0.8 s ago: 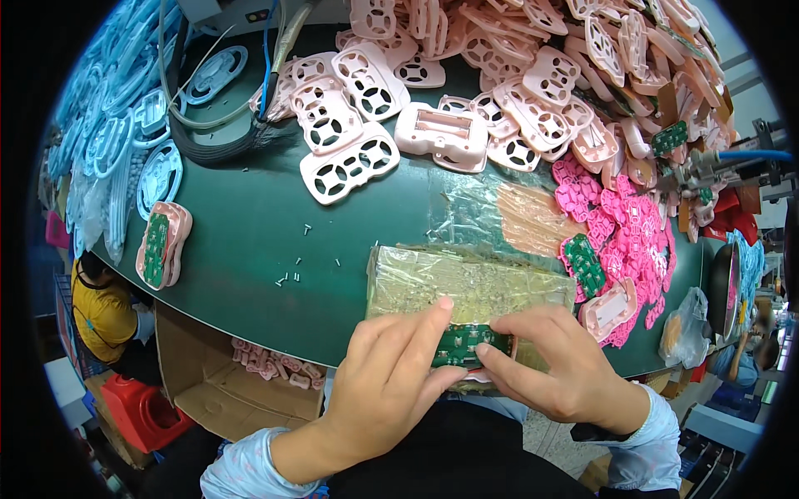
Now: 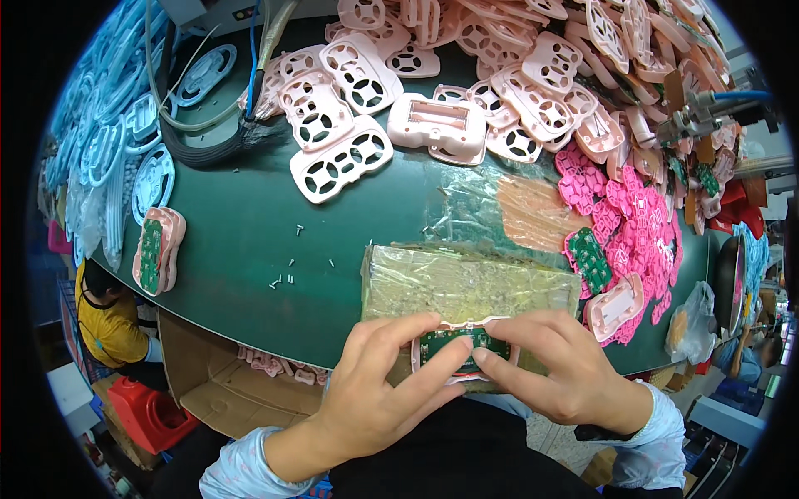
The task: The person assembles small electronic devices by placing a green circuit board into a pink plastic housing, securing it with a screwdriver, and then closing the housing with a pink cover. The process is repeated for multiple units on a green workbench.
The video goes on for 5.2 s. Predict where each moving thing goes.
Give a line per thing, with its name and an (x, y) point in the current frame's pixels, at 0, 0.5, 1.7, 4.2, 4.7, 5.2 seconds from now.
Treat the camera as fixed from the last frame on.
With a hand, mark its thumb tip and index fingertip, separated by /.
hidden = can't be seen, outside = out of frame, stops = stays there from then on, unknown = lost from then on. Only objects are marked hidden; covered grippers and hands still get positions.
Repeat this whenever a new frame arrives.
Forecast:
green circuit board: (463, 348) (468, 343) (471, 335) (474, 337) (488, 340) (484, 333)
pink plastic housing: (464, 352) (470, 345) (472, 340) (474, 342) (487, 345) (482, 338)
pneumatic screwdriver with screw feeder: (712, 112) (712, 112) (734, 102) hidden hidden hidden
left hand: (449, 392)/(460, 338) (451, 381)/(461, 355) (454, 384)/(482, 355) (468, 389)/(483, 357) (487, 390)/(482, 362) (489, 394)/(482, 357)
right hand: (510, 380)/(489, 354) (505, 394)/(495, 380) unknown

